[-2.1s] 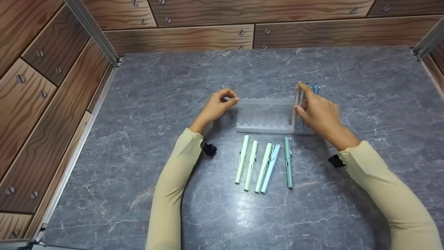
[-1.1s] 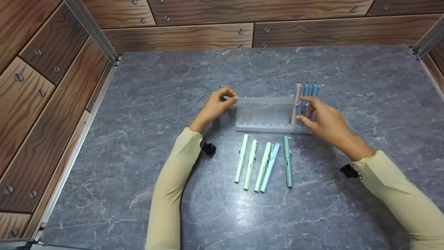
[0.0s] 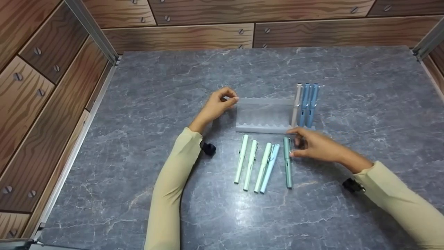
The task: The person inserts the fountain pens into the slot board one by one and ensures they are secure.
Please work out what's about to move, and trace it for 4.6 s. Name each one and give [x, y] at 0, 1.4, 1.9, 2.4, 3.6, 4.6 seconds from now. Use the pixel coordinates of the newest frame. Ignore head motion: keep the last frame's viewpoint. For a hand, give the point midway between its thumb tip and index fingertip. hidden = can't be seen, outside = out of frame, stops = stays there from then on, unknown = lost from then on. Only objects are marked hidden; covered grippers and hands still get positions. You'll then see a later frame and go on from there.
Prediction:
dark green fountain pen: [288, 162] [288, 162] [291, 160] [295, 156] [300, 142] [292, 121]
right hand: [292, 148] [293, 149] [295, 147] [297, 142] [307, 128] [299, 111]

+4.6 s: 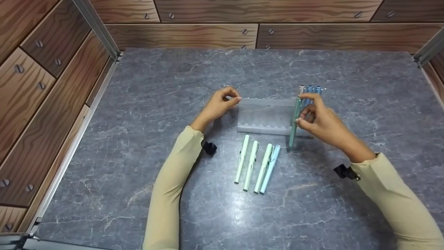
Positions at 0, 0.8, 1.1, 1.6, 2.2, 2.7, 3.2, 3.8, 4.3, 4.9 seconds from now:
dark green fountain pen: [294, 123] [295, 109] [292, 106] stops
right hand: [301, 112] [302, 100] [299, 98] [296, 102] [295, 101] [295, 100] [296, 100] [293, 113] [287, 130] [282, 149]

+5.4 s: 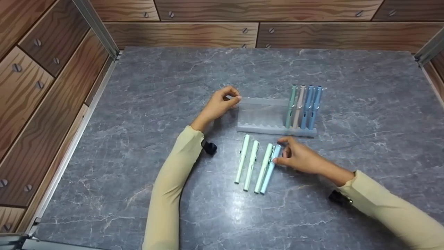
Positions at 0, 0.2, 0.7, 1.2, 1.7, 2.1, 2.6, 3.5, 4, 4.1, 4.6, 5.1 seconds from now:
light blue fountain pen: [271, 169] [271, 169] [272, 169] [276, 168] [278, 162] [280, 153] [286, 137] [289, 114] [287, 109] [286, 109] [284, 111] [283, 112]
right hand: [281, 154] [280, 154] [280, 155] [283, 154] [285, 148] [288, 141] [295, 127] [298, 104] [296, 100] [296, 101] [292, 104] [290, 105]

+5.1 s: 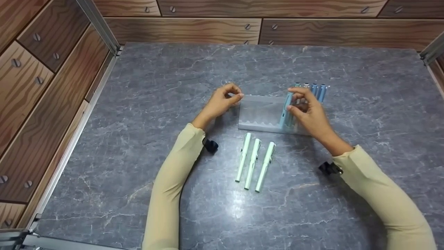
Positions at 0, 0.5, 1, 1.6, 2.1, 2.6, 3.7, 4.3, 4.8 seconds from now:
right hand: [292, 103] [291, 99] [291, 96] [291, 95] [293, 97] [287, 114] [280, 150] [278, 154] [275, 154]

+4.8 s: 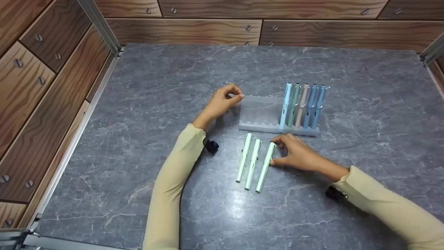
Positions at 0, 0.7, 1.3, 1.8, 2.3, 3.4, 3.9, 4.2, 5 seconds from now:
pale green fountain pen: [266, 167] [268, 165] [268, 166] [266, 166] [268, 164] [275, 154] [282, 142] [283, 138] [279, 118]
right hand: [276, 154] [278, 153] [278, 153] [276, 154] [277, 152] [285, 141] [291, 130] [291, 126] [287, 109]

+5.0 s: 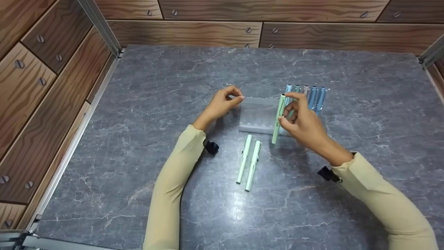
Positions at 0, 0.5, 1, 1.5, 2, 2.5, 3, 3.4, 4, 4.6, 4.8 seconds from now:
pale green fountain pen: [279, 119] [279, 109] stops
right hand: [287, 111] [288, 102] [287, 100] [285, 101] [285, 102] [284, 99] [283, 100] [281, 107] [272, 126] [266, 144] [266, 147]

